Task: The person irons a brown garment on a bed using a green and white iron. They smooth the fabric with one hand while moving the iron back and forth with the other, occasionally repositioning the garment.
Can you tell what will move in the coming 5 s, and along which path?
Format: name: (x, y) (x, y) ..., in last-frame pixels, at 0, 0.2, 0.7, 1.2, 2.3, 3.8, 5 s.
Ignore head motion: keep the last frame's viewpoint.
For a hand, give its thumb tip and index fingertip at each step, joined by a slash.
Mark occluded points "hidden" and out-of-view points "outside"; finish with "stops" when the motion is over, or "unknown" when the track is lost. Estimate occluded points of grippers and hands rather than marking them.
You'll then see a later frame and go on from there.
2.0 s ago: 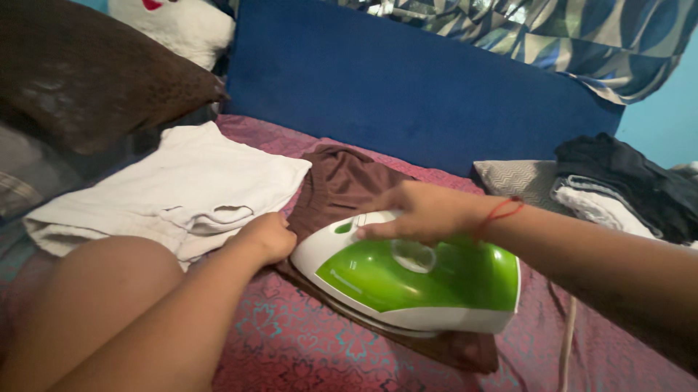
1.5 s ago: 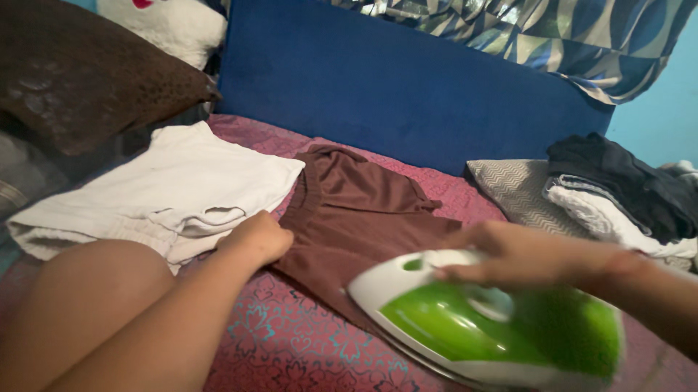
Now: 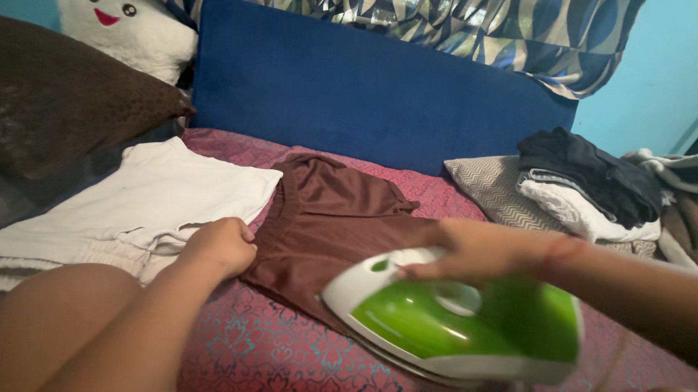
green and white iron: (458, 316) (400, 298) (428, 302) (482, 322) (516, 343) (407, 284) (441, 304)
left hand: (253, 247)/(248, 238) (243, 247)/(242, 237) (249, 250)/(242, 249) (276, 263)/(242, 262) (262, 260)/(248, 261) (271, 265)/(249, 254) (263, 253)/(243, 235)
right hand: (395, 281)/(393, 264) (341, 265)/(337, 252) (368, 267)/(371, 257) (419, 284)/(415, 261) (450, 294)/(445, 280) (353, 233)/(375, 240) (386, 273)/(392, 269)

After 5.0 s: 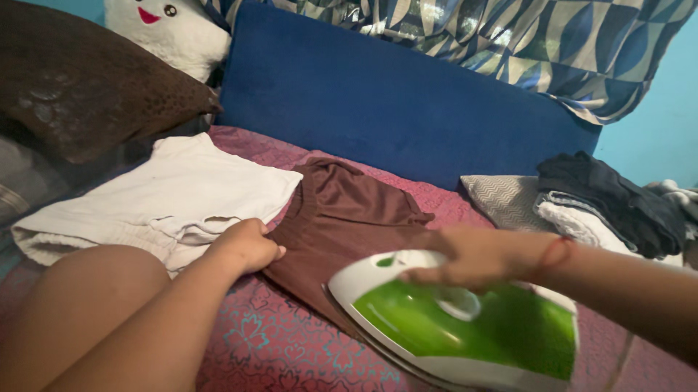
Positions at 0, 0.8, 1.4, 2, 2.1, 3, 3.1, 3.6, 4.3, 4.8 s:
green and white iron: (458, 318) (412, 302) (477, 326) (443, 301) (480, 320) (452, 303) (475, 312) (482, 314) (454, 292) (463, 304)
left hand: (282, 253)/(263, 233) (276, 252)/(260, 235) (275, 248)/(263, 253) (276, 244)/(260, 233) (277, 247)/(262, 234) (287, 247)/(307, 230) (288, 242)/(306, 222) (291, 234)/(305, 212) (287, 241)/(298, 223) (287, 244)/(302, 221)
right hand: (406, 283)/(410, 279) (366, 270)/(367, 256) (422, 289)/(421, 270) (387, 260)/(396, 251) (421, 277)/(432, 273) (393, 259)/(394, 244) (421, 265)/(422, 247) (428, 264)/(435, 252) (407, 244)/(411, 234) (413, 251)/(422, 246)

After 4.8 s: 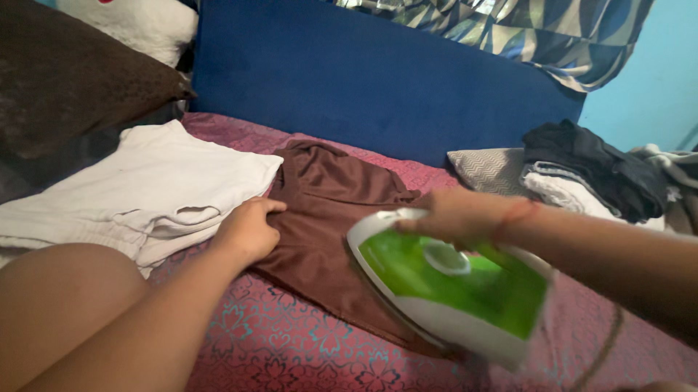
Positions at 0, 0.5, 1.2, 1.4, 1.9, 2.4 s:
green and white iron: (449, 280) (417, 251) (447, 273) (430, 256) (481, 304) (444, 263)
left hand: (267, 231)/(282, 206) (265, 233)/(282, 211) (265, 237)/(285, 220) stops
right hand: (396, 230)/(406, 224) (371, 199)/(400, 213) (389, 213)/(420, 229) (377, 195)/(415, 218) (418, 234)/(457, 254) (393, 200)/(427, 222)

